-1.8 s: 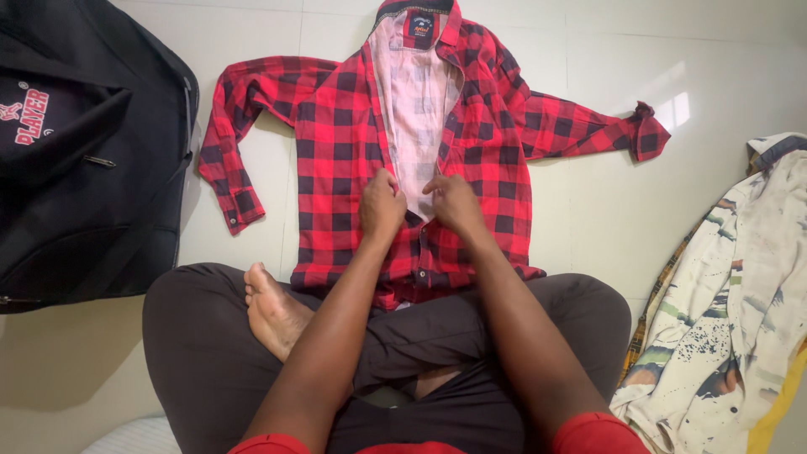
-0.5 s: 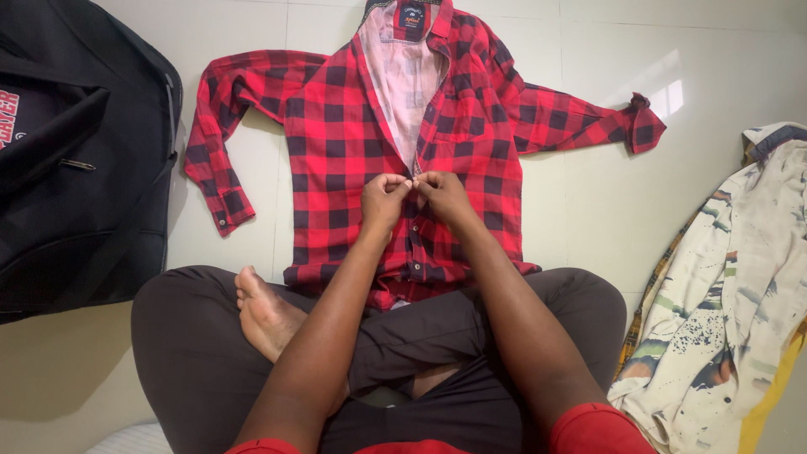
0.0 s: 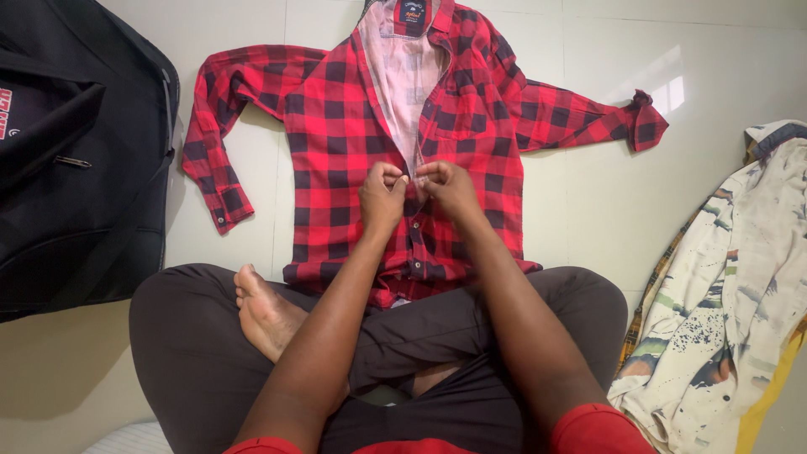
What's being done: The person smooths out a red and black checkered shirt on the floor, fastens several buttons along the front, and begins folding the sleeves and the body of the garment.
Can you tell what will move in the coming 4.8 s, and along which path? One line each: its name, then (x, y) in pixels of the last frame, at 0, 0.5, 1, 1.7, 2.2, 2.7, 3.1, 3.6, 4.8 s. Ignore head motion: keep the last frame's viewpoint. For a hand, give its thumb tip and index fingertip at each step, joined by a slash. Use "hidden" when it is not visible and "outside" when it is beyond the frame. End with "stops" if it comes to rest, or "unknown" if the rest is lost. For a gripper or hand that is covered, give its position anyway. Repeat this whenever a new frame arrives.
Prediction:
red and black checkered shirt: (406, 151) (407, 152) (406, 152) (407, 151) (407, 150) (406, 150) (407, 151) (408, 151) (404, 176)
left hand: (403, 177)/(396, 175) (412, 183)/(409, 175) (410, 182)/(411, 177) (411, 182)/(410, 179) (410, 181)/(407, 178) (409, 180)/(407, 179) (411, 178)/(410, 179) (406, 179)/(399, 173) (412, 254)/(371, 208)
right hand: (423, 183)/(419, 172) (421, 184)/(422, 171) (422, 179)/(423, 168) (420, 178)/(425, 168) (424, 177)/(431, 168) (418, 181)/(423, 168) (416, 182)/(422, 172) (412, 185)/(412, 178) (464, 237)/(483, 194)

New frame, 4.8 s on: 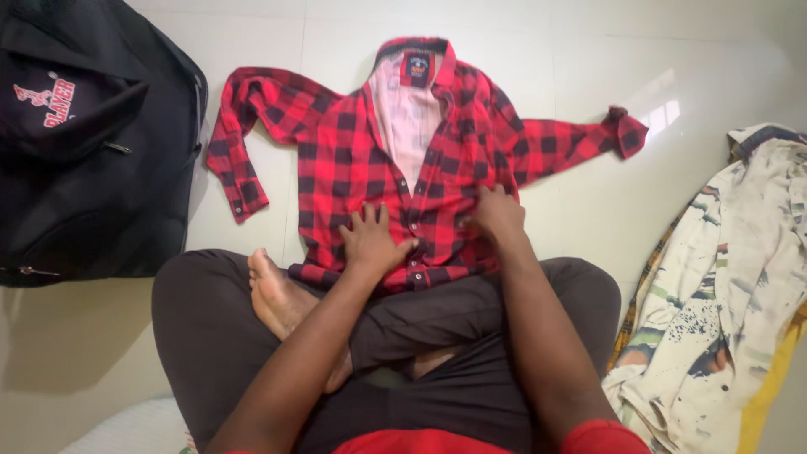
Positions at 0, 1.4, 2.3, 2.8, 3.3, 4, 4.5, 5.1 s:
left hand: (415, 241)/(379, 199) (414, 189)/(403, 185) (411, 173)/(403, 163) (401, 180)/(396, 171) (403, 182)/(399, 178) (406, 176)/(411, 178) (408, 176)/(402, 172) (418, 186)/(413, 172)
right hand: (465, 228)/(483, 189) (418, 193)/(425, 185) (416, 185)/(424, 183) (429, 182)/(427, 178) (413, 183)/(422, 180) (414, 177)/(417, 179) (430, 175)/(426, 163) (423, 180)/(427, 159)

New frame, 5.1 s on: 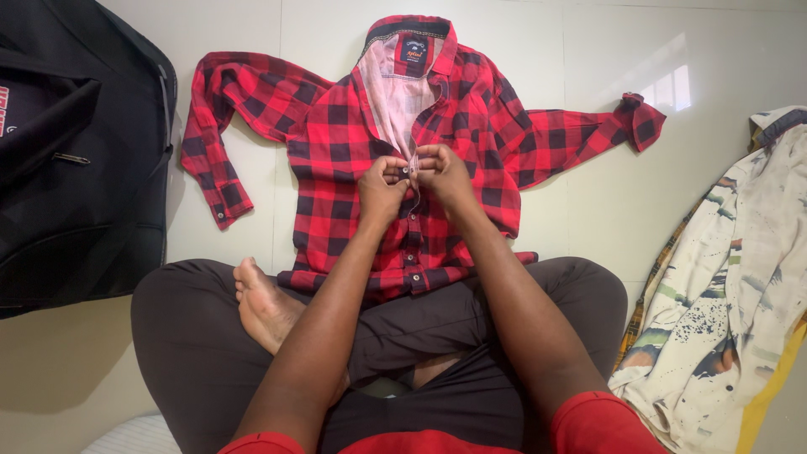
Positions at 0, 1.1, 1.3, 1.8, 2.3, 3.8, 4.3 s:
red and black checkered shirt: (406, 160) (404, 158) (404, 157) (404, 158) (404, 159) (401, 161) (404, 193)
left hand: (410, 180)/(404, 165) (406, 173)/(403, 168) (405, 173)/(403, 169) (404, 172)/(402, 171) (404, 171)/(402, 169) (415, 201)/(371, 160) (360, 176)/(348, 177)
right hand: (416, 174)/(419, 151) (418, 165)/(429, 149) (417, 167)/(427, 150) (418, 167)/(427, 153) (415, 171)/(420, 151) (434, 189)/(472, 124) (513, 159)/(524, 156)

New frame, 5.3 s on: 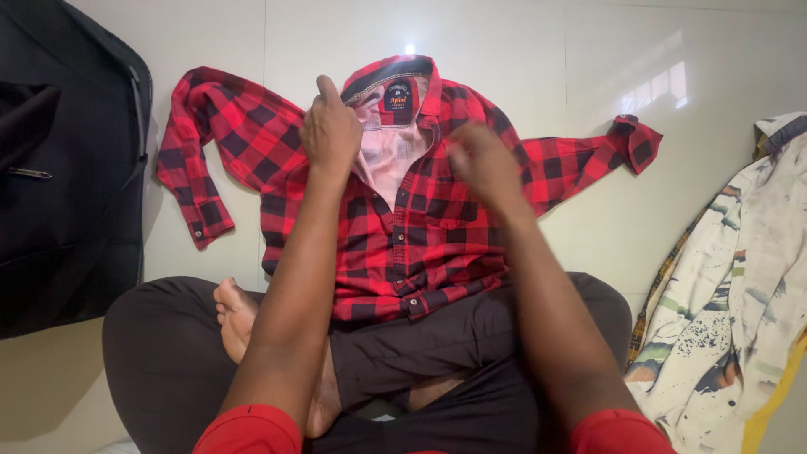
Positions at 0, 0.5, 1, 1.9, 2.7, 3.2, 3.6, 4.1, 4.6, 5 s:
left hand: (343, 105)/(328, 89) (381, 111)/(368, 83) (374, 147)/(368, 125) (385, 216)/(378, 210) (384, 213)/(387, 207) (390, 217)/(390, 213) (396, 200)/(393, 197) (400, 201)/(384, 193) (399, 207)/(389, 198) (397, 197)/(398, 192)
right hand: (453, 152)/(456, 139) (417, 161)/(428, 131) (431, 153)/(429, 146) (406, 227)/(414, 219) (405, 207)/(399, 205) (409, 208)/(409, 202) (420, 206)/(408, 200) (405, 201)/(400, 201) (418, 197)/(413, 190) (410, 198)/(410, 181)

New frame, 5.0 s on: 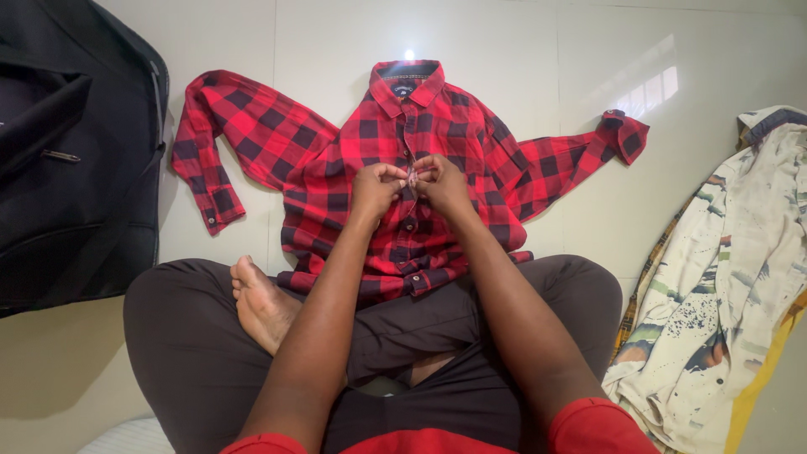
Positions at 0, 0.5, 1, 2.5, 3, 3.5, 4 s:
right hand: (415, 182)/(416, 167) (417, 182)/(422, 166) (419, 181)/(423, 168) (416, 177)/(421, 164) (413, 179)/(418, 170) (411, 184)/(410, 175) (407, 189)/(385, 197)

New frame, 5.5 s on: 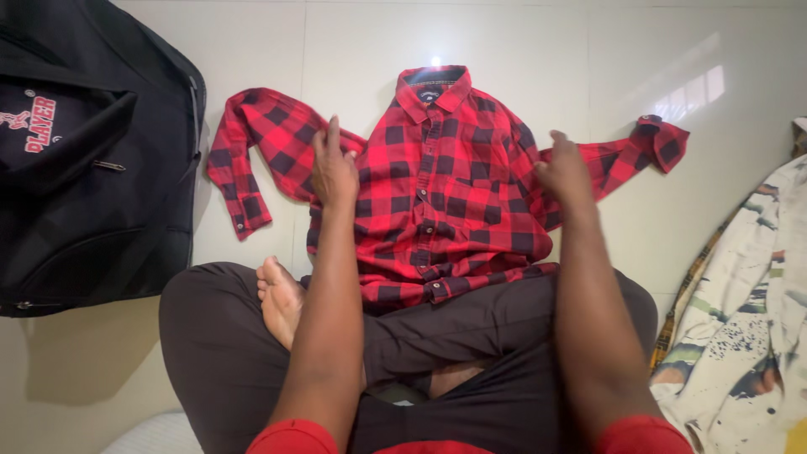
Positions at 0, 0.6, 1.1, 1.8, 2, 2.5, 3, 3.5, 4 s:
left hand: (345, 147)/(332, 114) (384, 146)/(378, 123) (432, 202)/(402, 163) (429, 172)/(425, 163) (429, 174)/(426, 169) (439, 188)/(435, 180) (435, 184)/(431, 181) (436, 182)/(432, 179) (438, 180)/(433, 174)
right hand: (537, 160)/(553, 129) (488, 160)/(497, 146) (462, 218)/(472, 201) (437, 176)/(448, 168) (445, 173)/(454, 170) (447, 188)/(451, 173) (450, 177)/(447, 174) (443, 175)/(439, 176) (445, 175)/(446, 163)

